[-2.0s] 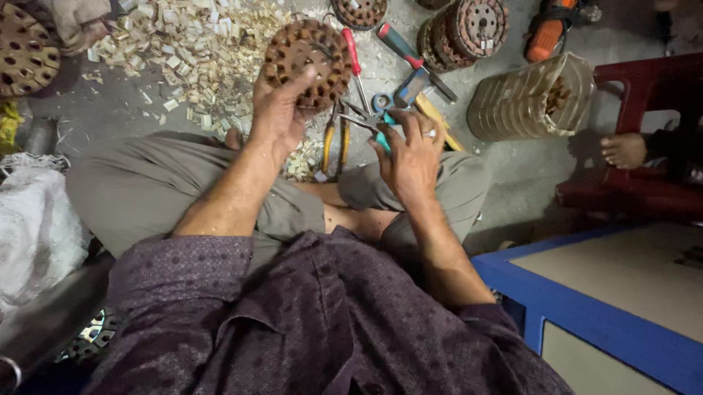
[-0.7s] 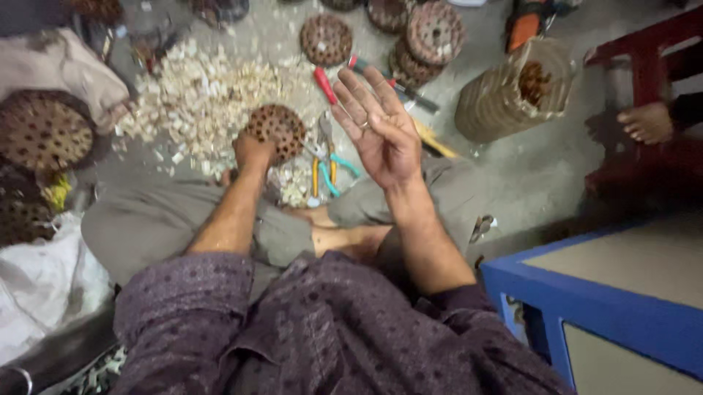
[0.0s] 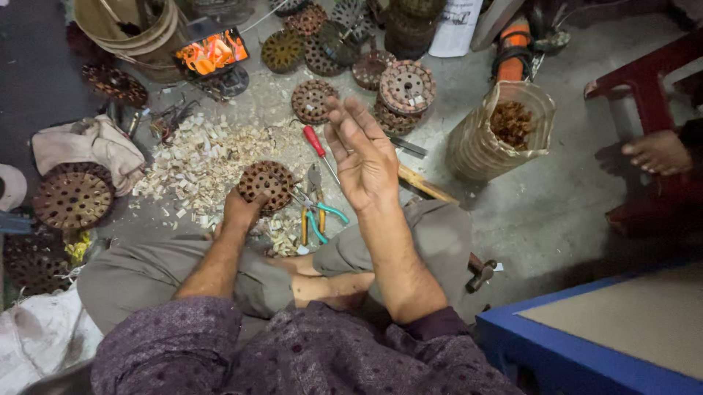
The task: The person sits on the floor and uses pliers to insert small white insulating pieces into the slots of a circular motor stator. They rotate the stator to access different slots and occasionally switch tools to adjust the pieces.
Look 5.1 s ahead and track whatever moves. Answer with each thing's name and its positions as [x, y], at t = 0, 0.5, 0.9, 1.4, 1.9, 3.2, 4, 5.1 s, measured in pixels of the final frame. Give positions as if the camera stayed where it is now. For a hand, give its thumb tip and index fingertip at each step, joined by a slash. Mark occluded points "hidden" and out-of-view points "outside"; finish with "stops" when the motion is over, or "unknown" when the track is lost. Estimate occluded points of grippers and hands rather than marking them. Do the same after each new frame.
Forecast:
round slotted motor stator: [266, 187] [265, 186] [267, 186] [265, 185] [266, 184] [267, 184] [275, 183] [278, 156]
left hand: [268, 194]/[252, 186] [266, 193]/[250, 185] [269, 192]/[252, 185] [267, 191]/[249, 185] [268, 191]/[249, 186] [268, 191]/[248, 186] [277, 185]/[259, 178] [277, 168]/[250, 151]
right hand: [348, 124]/[350, 102] [350, 134]/[352, 108] [355, 131]/[355, 111] [353, 134]/[363, 107] [356, 134]/[362, 110] [351, 137]/[351, 116] [319, 217]/[327, 204] [322, 206]/[327, 224]

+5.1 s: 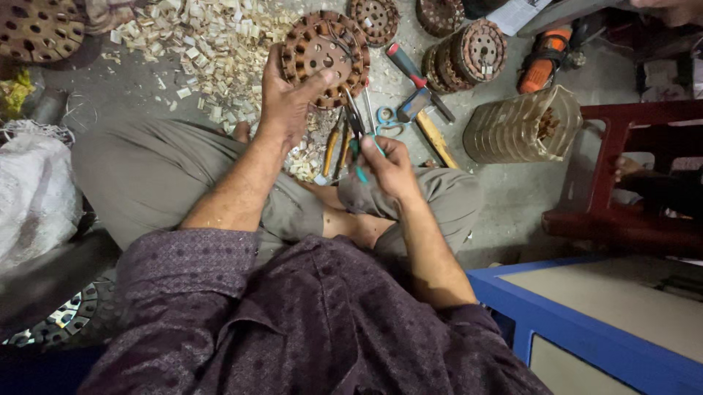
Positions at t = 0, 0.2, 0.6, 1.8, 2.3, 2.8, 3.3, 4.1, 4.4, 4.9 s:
round slotted motor stator: [325, 59] [328, 59] [332, 68] [315, 64] [328, 65] [317, 71] [316, 66] [321, 70] [327, 73] [328, 75]
teal-handled needle-nose pliers: [359, 134] [354, 133] [350, 138] [370, 139] [358, 140] [382, 153] [494, 144] [358, 142] [347, 143] [352, 147]
left hand: [327, 76]/[282, 38] [330, 79]/[298, 39] [336, 93]/[319, 63] [317, 72]/[300, 54] [324, 74]/[317, 60] [327, 78]/[294, 48] [321, 74]/[308, 63] [328, 82]/[302, 66] [330, 83]/[320, 67] [332, 94]/[314, 81]
right hand: [361, 138]/[354, 158] [371, 137]/[359, 157] [344, 150]/[361, 145] [362, 153]/[365, 155] [362, 149]/[350, 164] [372, 158]/[379, 160] [499, 135]/[473, 131] [353, 152]/[350, 168] [361, 153]/[345, 169] [345, 168]/[359, 162]

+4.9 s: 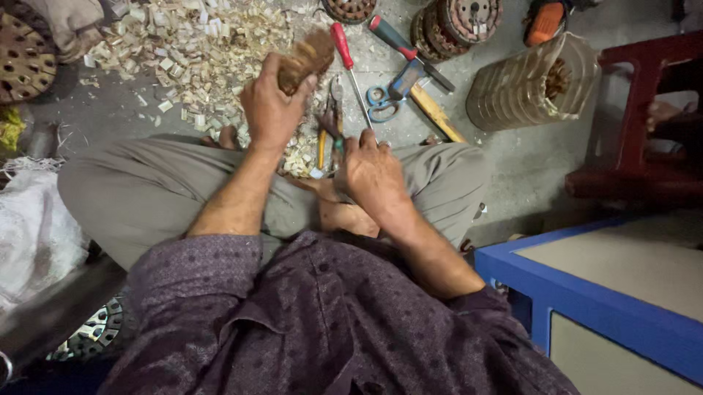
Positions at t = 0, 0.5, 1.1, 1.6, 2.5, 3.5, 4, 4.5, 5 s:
round slotted motor stator: [305, 60] [301, 63] [295, 63] [308, 67] [300, 63] [298, 69] [308, 68] [316, 83] [299, 70]
teal-handled needle-nose pliers: [337, 135] [537, 96] [351, 135] [341, 140] [567, 99] [355, 143] [346, 149] [342, 145] [502, 107]
left hand: [312, 81]/[291, 70] [304, 72]/[274, 45] [303, 78]/[260, 59] [307, 74]/[294, 53] [303, 76]/[273, 52] [308, 71]/[275, 41] [316, 80]/[285, 49] [325, 90]/[305, 62] [296, 75]/[249, 74]
right hand: [334, 158]/[349, 149] [545, 93]/[525, 90] [351, 149]/[353, 157] [361, 144]/[343, 158] [551, 94]/[554, 96] [354, 156]/[350, 162] [360, 146]/[352, 173] [336, 156]/[332, 171] [482, 118]/[484, 122]

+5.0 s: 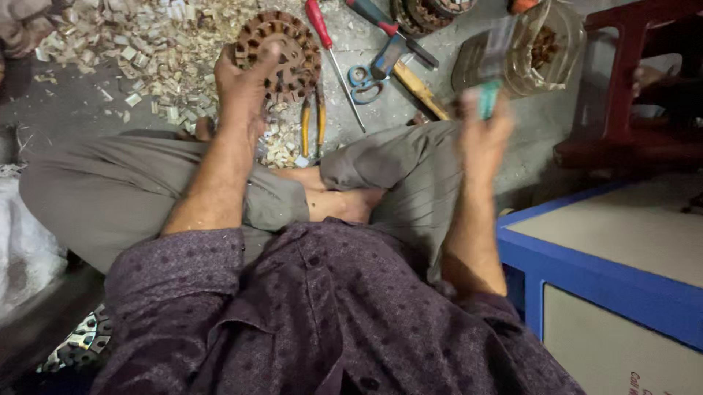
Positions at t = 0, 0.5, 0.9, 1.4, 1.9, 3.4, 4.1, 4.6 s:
round slotted motor stator: [277, 56] [270, 58] [275, 54] [277, 53] [288, 59] [277, 55] [281, 55] [293, 61]
teal-handled needle-nose pliers: [490, 83] [400, 109] [341, 128] [335, 127] [325, 131] [340, 127] [339, 130] [327, 132]
left hand: [273, 62]/[225, 63] [283, 61]/[257, 39] [285, 59]/[262, 38] [269, 48]/[250, 42] [289, 60]/[261, 36] [281, 57]/[260, 51] [286, 60]/[245, 59] [296, 66]/[268, 50]
right hand: [470, 97]/[473, 101] [402, 110]/[386, 116] [338, 141]/[341, 150] [333, 141]/[339, 150] [329, 132]/[324, 153] [337, 142]/[340, 149] [336, 143]/[338, 149] [337, 134]/[332, 154]

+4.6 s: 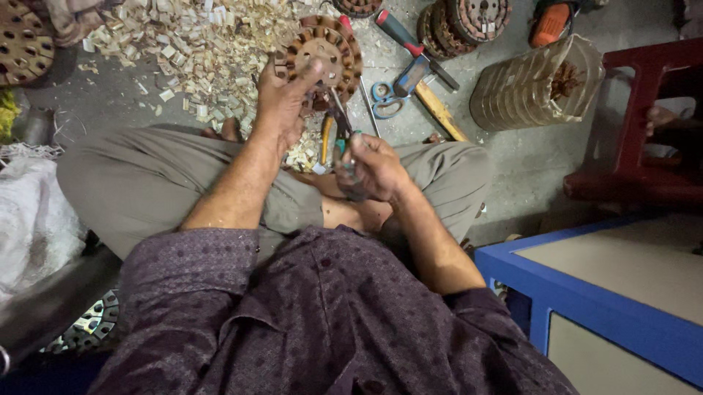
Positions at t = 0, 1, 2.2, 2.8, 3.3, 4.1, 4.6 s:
round slotted motor stator: [319, 63] [305, 60] [313, 60] [325, 70] [298, 58] [302, 57] [314, 60]
teal-handled needle-nose pliers: [345, 134] [572, 106] [354, 139] [352, 136] [521, 108] [360, 131] [353, 130]
left hand: [321, 67]/[295, 50] [310, 59]/[286, 40] [320, 69]/[297, 41] [335, 74]/[310, 40] [301, 60]/[271, 43] [308, 65]/[282, 45] [318, 70]/[298, 49]
right hand: [354, 136]/[347, 156] [556, 106]/[564, 105] [363, 143]/[354, 165] [345, 146]/[349, 161] [503, 111]/[498, 117] [356, 145]/[360, 155] [354, 137]/[349, 156]

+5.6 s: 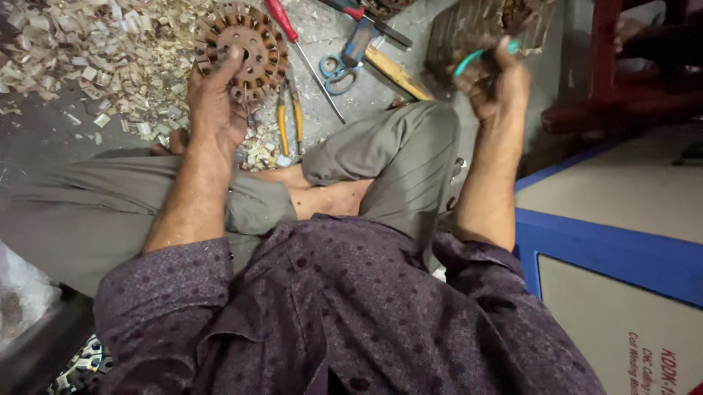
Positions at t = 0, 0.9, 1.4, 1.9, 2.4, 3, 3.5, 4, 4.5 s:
round slotted motor stator: [241, 53] [243, 56] [256, 48] [217, 46] [222, 61] [235, 52] [234, 60] [233, 66] [230, 65]
teal-handled needle-nose pliers: [497, 49] [307, 115] [300, 121] [476, 60] [312, 122] [289, 125] [316, 125] [453, 75] [315, 124]
left hand: [238, 55]/[222, 46] [248, 66]/[222, 48] [263, 78]/[234, 50] [217, 55]/[190, 48] [233, 69]/[206, 47] [237, 69]/[217, 50] [243, 65]/[212, 49] [239, 70]/[210, 48] [239, 73]/[202, 57]
right hand: [507, 37]/[477, 41] [308, 129]/[307, 142] [306, 145]/[321, 132] [498, 49]/[471, 49] [316, 138]/[323, 140] [308, 130]/[298, 151] [315, 140]/[322, 130] [460, 65]/[434, 71] [318, 142]/[327, 144]

